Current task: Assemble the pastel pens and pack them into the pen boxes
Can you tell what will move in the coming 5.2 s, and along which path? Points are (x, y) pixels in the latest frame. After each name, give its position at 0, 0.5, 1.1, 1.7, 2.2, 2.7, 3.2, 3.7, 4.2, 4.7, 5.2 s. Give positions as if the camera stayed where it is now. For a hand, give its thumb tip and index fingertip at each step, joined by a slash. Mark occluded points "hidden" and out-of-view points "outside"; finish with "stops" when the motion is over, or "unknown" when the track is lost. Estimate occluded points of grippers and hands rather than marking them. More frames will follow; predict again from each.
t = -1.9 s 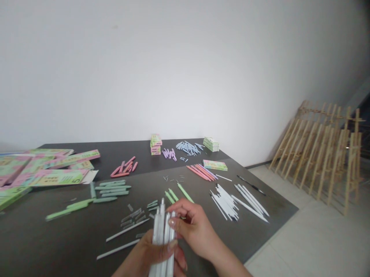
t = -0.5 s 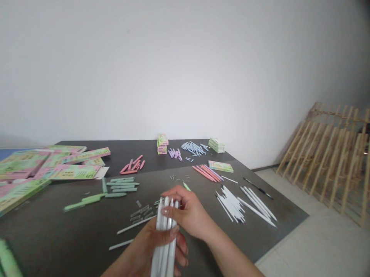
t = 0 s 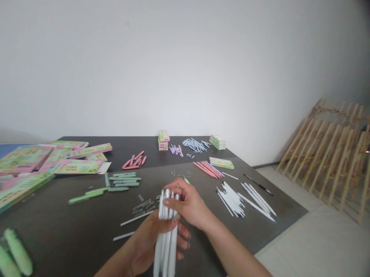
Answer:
bunch of white pens: (167, 233) (166, 234) (167, 236) (156, 209) (130, 189) (109, 184) (116, 179) (119, 180) (123, 188) (122, 192) (120, 194)
white pen: hidden hidden hidden hidden (151, 186) (166, 176) (168, 180) (166, 181) (173, 175) (174, 177) (169, 179)
white pen barrel: hidden hidden hidden hidden hidden (139, 178) (147, 180) (147, 182) (147, 180) (146, 184) (144, 184)
white pen tip section: hidden hidden hidden hidden hidden (156, 182) (165, 186) (163, 187) (164, 177) (162, 183) (160, 183)
left hand: (184, 217)/(185, 225) (184, 220)/(185, 228) (184, 219)/(185, 228) (165, 194)/(169, 189) (134, 174)/(138, 167) (132, 173)/(129, 178) (137, 168)/(130, 171) (140, 173)/(134, 172) (141, 176)/(137, 182) (140, 179)/(137, 183) (138, 181)/(134, 186)
right hand: (163, 203)/(167, 192) (165, 203)/(159, 196) (164, 207)/(158, 197) (152, 220)/(154, 209) (145, 195)/(154, 203) (157, 181)/(159, 192) (157, 183)/(161, 196) (158, 184)/(160, 195) (162, 180)/(164, 183) (160, 187)/(166, 182) (163, 180)/(164, 187)

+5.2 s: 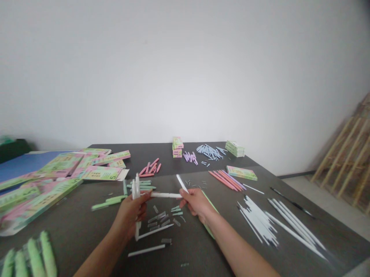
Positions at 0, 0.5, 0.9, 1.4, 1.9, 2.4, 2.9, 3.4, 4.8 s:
bunch of white pens: (137, 204) (135, 203) (131, 202) (111, 201) (112, 201) (113, 194) (120, 209) (131, 205) (157, 235)
white pen: (185, 190) (186, 189) (187, 187) (191, 186) (182, 196) (181, 195) (180, 194) (176, 191) hidden
white pen barrel: (160, 195) (158, 196) (152, 195) (133, 202) (133, 205) (128, 205) (135, 220) (133, 223) (133, 223)
white pen tip section: (176, 196) (174, 197) (175, 194) (182, 197) (177, 203) (176, 207) stops
left hand: (154, 191)/(150, 196) (151, 190)/(147, 196) (147, 186)/(141, 199) (133, 192)/(118, 207) (133, 194)/(123, 202) (134, 192)/(123, 200) (137, 206)/(132, 206) (147, 189)/(150, 189) (159, 197)/(160, 184)
right hand: (178, 191)/(180, 199) (177, 197)/(179, 198) (179, 196)/(181, 195) (186, 193)/(188, 195) (183, 202)/(181, 197) (183, 199)/(181, 198) (179, 203)/(179, 205) (176, 190)/(168, 198) (149, 242)/(145, 253)

